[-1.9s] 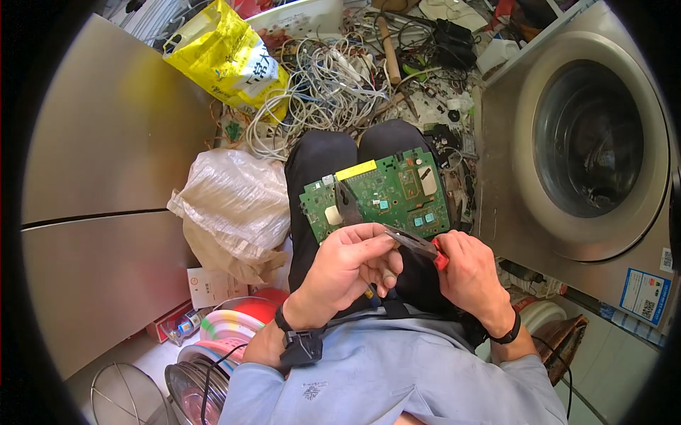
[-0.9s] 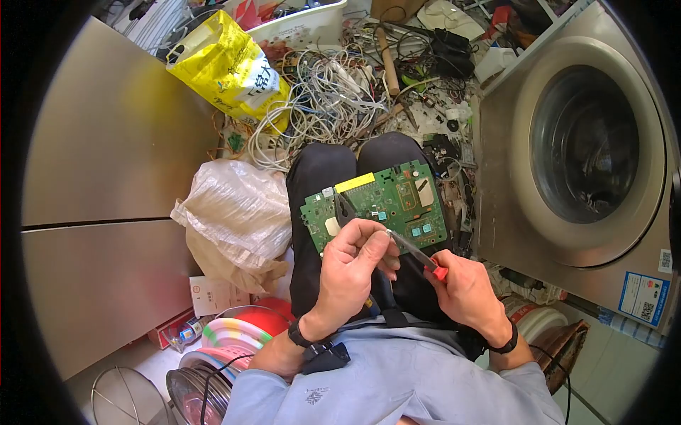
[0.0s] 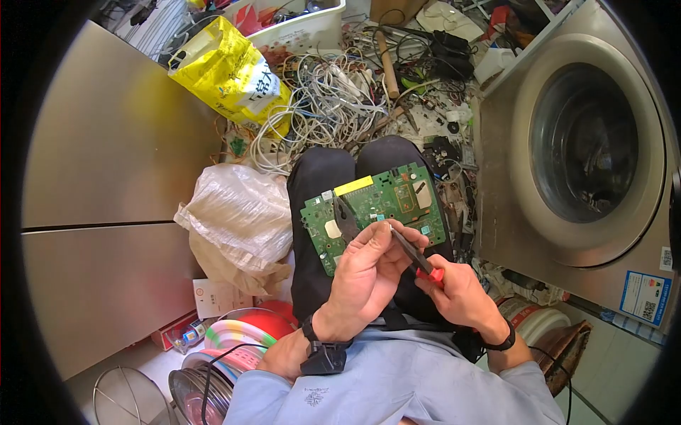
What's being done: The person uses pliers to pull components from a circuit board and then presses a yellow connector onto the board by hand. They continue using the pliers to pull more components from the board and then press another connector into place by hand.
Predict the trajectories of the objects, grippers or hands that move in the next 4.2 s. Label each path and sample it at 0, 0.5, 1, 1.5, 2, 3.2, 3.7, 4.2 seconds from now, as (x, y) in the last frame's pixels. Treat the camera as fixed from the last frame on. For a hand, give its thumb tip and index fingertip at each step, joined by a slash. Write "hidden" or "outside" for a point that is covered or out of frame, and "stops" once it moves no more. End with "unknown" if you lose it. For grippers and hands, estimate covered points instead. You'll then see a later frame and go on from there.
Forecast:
left hand: (377, 227)/(399, 227) (374, 225)/(390, 225) (383, 230)/(397, 231) (383, 218)/(409, 222) (384, 225)/(405, 228) (375, 218)/(398, 216) stops
right hand: (417, 285)/(426, 274) (435, 274)/(439, 262) (438, 270)/(443, 265) (428, 274)/(432, 263) (414, 290)/(415, 278) (415, 299)/(408, 303) stops

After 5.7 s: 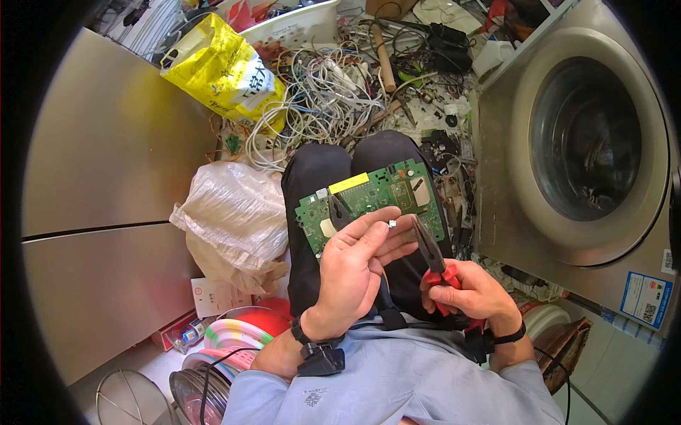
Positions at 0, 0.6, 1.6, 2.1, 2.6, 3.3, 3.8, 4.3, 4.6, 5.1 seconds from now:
red-handled needle-nose pliers: (438, 272) (439, 273) (444, 268) (443, 266) (442, 267) (441, 261) (442, 254) (444, 252) (442, 255) (439, 277)
left hand: (379, 223)/(395, 209) (385, 227)/(398, 208) (390, 229)/(403, 213) (386, 227)/(399, 210) (392, 226)/(395, 207) (383, 226)/(392, 213) (383, 225)/(391, 212) (385, 225)/(392, 212) (381, 223)/(389, 211) (385, 227)/(391, 214)
right hand: (430, 293)/(428, 290) (433, 292)/(436, 285) (436, 282)/(443, 272) (434, 282)/(441, 273) (433, 284)/(440, 276) (435, 277)/(441, 264) (444, 261)/(445, 248) (451, 259)/(450, 245) (447, 261)/(448, 251) (433, 298)/(429, 295)

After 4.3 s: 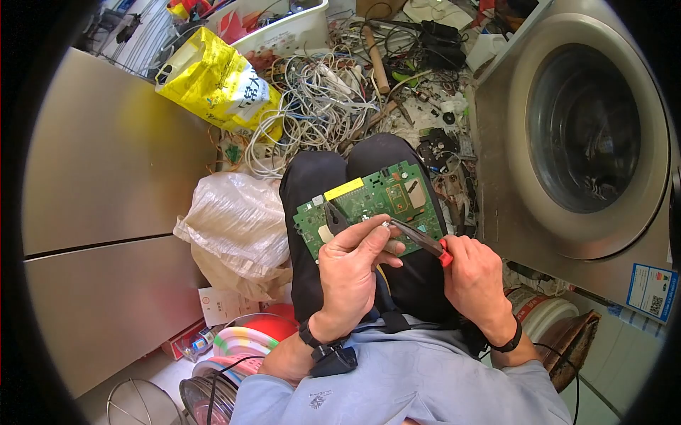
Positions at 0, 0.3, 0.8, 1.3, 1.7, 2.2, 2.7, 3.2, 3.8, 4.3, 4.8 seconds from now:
red-handled needle-nose pliers: (442, 253) (440, 256) (436, 279) (434, 283) (437, 280) (437, 280) (433, 277) (432, 280) (436, 282) (433, 276) (439, 276)
small silver metal component: (385, 224) (385, 224) (388, 228) (390, 231) (395, 234) (393, 232) (395, 227) (394, 231) (396, 236) (391, 232) (391, 239)
left hand: (378, 230)/(385, 216) (375, 227)/(382, 215) (378, 231)/(383, 219) (380, 232)/(389, 222) (388, 236)/(398, 227) (387, 233)/(397, 225) (387, 233)/(396, 222) (386, 233)/(396, 223) (390, 236)/(400, 227) (385, 231)/(394, 224) (382, 236)/(391, 229)
right hand: (450, 259)/(447, 246) (445, 261)/(445, 252) (431, 300)/(428, 297) (431, 304)/(426, 304) (434, 301)/(429, 303) (434, 302)/(431, 307) (424, 296)/(429, 301) (425, 301)/(424, 304) (429, 304)/(428, 307) (419, 294)/(428, 294) (428, 290)/(436, 281)

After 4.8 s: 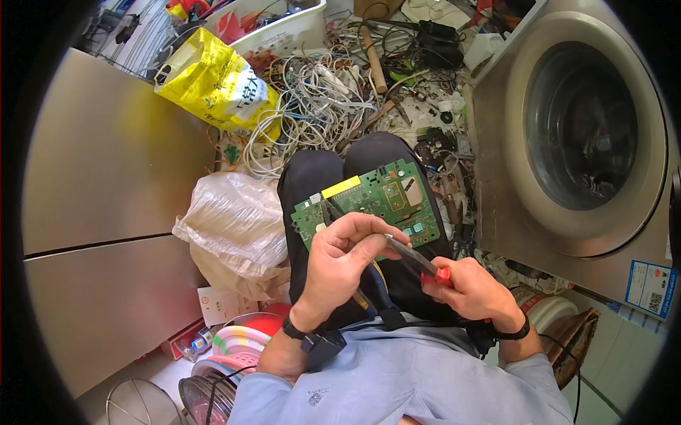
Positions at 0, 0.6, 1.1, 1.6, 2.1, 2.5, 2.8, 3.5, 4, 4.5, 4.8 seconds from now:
red-handled needle-nose pliers: (435, 273) (435, 296) (426, 280) (427, 283) (421, 276) (419, 279) (422, 282) (424, 281) (422, 283) (421, 280) (420, 273)
small silver metal component: (387, 237) (388, 264) (379, 241) hidden hidden hidden hidden (380, 231) stops
left hand: (378, 233)/(387, 226) (382, 271)/(396, 262) (368, 245)/(384, 236) (368, 251)/(383, 240) (363, 245)/(375, 234) (361, 241)/(382, 234) (367, 237)/(388, 239) (364, 230)/(387, 223) (364, 230)/(388, 224) (364, 231)/(388, 227) (363, 225)/(383, 221)
right hand: (425, 288)/(433, 279) (426, 318)/(435, 319) (414, 298)/(421, 288) (417, 304)/(422, 296) (410, 289)/(419, 279) (409, 299)/(418, 299) (413, 304)/(421, 305) (417, 300)/(417, 303) (419, 305)/(414, 309) (416, 302)/(418, 306) (406, 292)/(413, 288)

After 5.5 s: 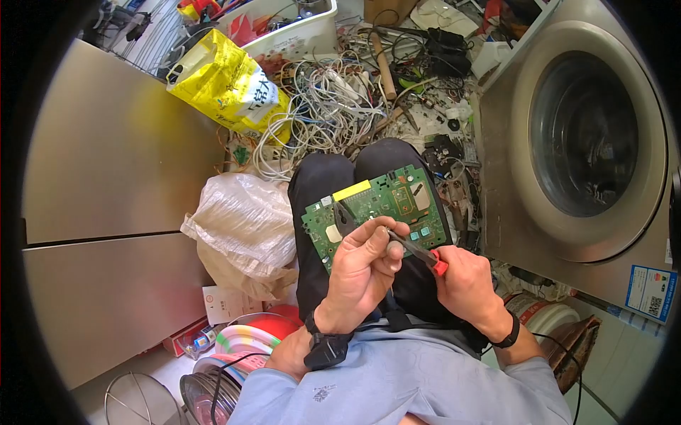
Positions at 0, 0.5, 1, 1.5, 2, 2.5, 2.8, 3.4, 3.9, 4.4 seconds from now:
red-handled needle-nose pliers: (434, 261) (438, 256) (425, 295) (437, 288) (438, 285) (441, 287) (439, 284) (438, 267) (441, 280) (430, 301)
small silver metal component: (387, 229) (384, 224) (383, 212) (385, 212) (395, 233) (397, 237) (396, 235) (400, 228) (391, 214) (392, 214)
left hand: (375, 229)/(390, 221) (370, 227)/(385, 214) (366, 206)/(384, 206) (369, 211)/(391, 208) (380, 230)/(403, 222) (383, 238)/(404, 230) (388, 239)/(407, 232) (388, 231)/(403, 222) (376, 213)/(395, 209) (376, 209)/(396, 210)
right hand: (436, 265)/(438, 260) (441, 258)/(443, 253) (420, 311)/(428, 309) (432, 311)/(428, 314) (433, 307)/(430, 311) (437, 308)/(435, 315) (431, 305)/(432, 310) (433, 270)/(438, 265) (433, 291)/(440, 286) (425, 320)/(428, 322)

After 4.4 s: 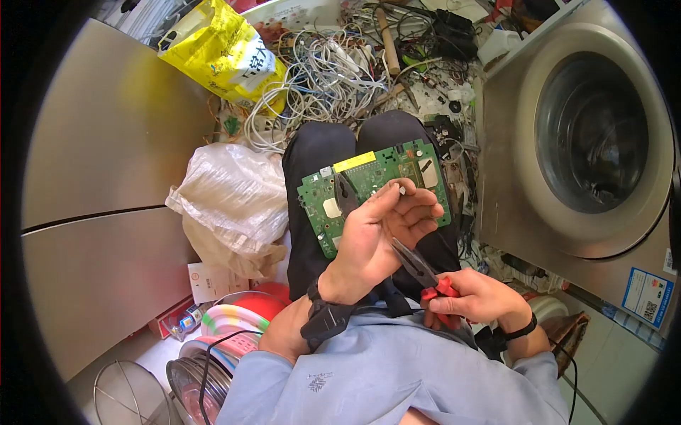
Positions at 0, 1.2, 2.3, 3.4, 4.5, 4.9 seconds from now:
red-handled needle-nose pliers: (435, 286) (467, 232) (424, 223) hidden (427, 240) (428, 247)
small silver metal component: (402, 190) (414, 219) hidden hidden hidden hidden
left hand: (385, 183)/(408, 186) (395, 212)/(423, 216) (279, 190)/(382, 167) (336, 170)/(421, 178) (449, 251)/(451, 233) (454, 252)/(457, 238)
right hand: (430, 306)/(431, 309) (449, 251)/(451, 251) (418, 252)/(437, 214) (398, 257)/(381, 231) (506, 142)/(495, 156) outside

